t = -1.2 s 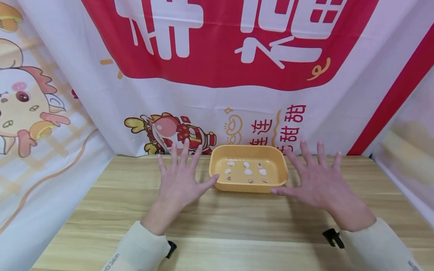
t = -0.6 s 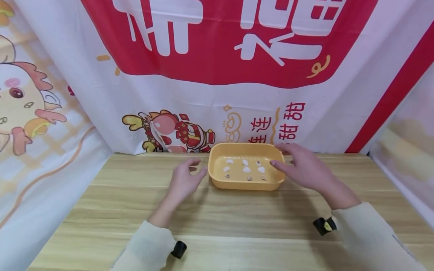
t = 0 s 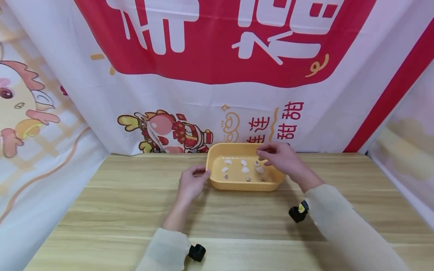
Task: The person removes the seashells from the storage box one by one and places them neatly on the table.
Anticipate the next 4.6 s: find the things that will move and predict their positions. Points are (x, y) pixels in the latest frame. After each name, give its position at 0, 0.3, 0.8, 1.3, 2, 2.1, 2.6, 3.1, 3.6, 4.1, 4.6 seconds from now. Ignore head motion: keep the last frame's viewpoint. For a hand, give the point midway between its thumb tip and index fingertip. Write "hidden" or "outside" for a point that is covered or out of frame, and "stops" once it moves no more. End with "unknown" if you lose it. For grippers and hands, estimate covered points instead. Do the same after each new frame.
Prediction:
right hand: (254, 151) (245, 151) (235, 154) (228, 156) (225, 157) (224, 158) (224, 158) (224, 161) (224, 162) (224, 163) (221, 159)

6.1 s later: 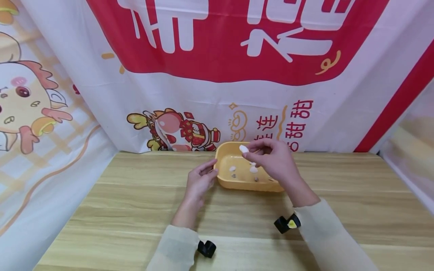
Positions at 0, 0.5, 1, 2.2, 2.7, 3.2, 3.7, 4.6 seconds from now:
white oval seashell: (243, 149) (247, 161) (240, 183) (230, 204) stops
right hand: (242, 150) (245, 162) (238, 184) (227, 206) (227, 205) (228, 205) (236, 195) (265, 166)

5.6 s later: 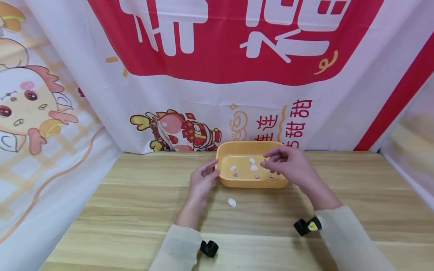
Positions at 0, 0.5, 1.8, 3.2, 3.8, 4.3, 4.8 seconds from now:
white oval seashell: (252, 160) (252, 160) (252, 161) (251, 161) (249, 157) (245, 154) (248, 148)
right hand: (260, 160) (251, 156) (250, 159) (248, 161) (246, 159) (243, 154) (246, 149)

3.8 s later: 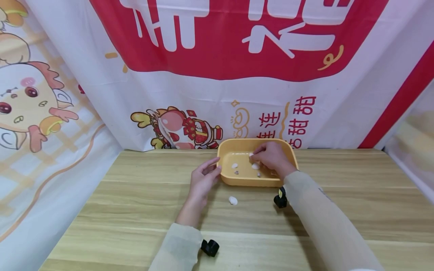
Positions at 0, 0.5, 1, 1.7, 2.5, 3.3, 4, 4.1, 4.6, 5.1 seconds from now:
white oval seashell: (251, 155) (247, 152) (250, 146) (256, 144) (261, 167) (255, 196) (254, 200) stops
right hand: (248, 157) (245, 152) (248, 147) (253, 144) (259, 168) (253, 196) (254, 200) stops

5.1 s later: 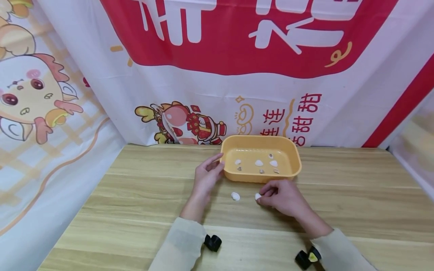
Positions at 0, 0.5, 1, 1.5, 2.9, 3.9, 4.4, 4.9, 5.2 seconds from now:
right hand: (255, 198) (256, 197) (256, 196) (265, 187) (269, 150) (267, 157) (264, 157) stops

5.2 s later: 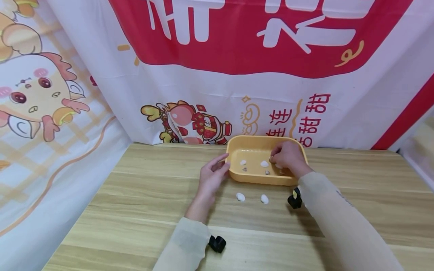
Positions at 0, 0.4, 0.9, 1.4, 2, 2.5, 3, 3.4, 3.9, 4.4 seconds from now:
small brown and white seashell: (271, 160) (270, 160) (268, 158) (265, 145) (270, 144) (278, 159) (287, 180) (290, 191) (290, 198) (290, 201)
right hand: (268, 159) (266, 158) (265, 155) (263, 144) (267, 142) (275, 157) (283, 177) (286, 187) (286, 196) (286, 199)

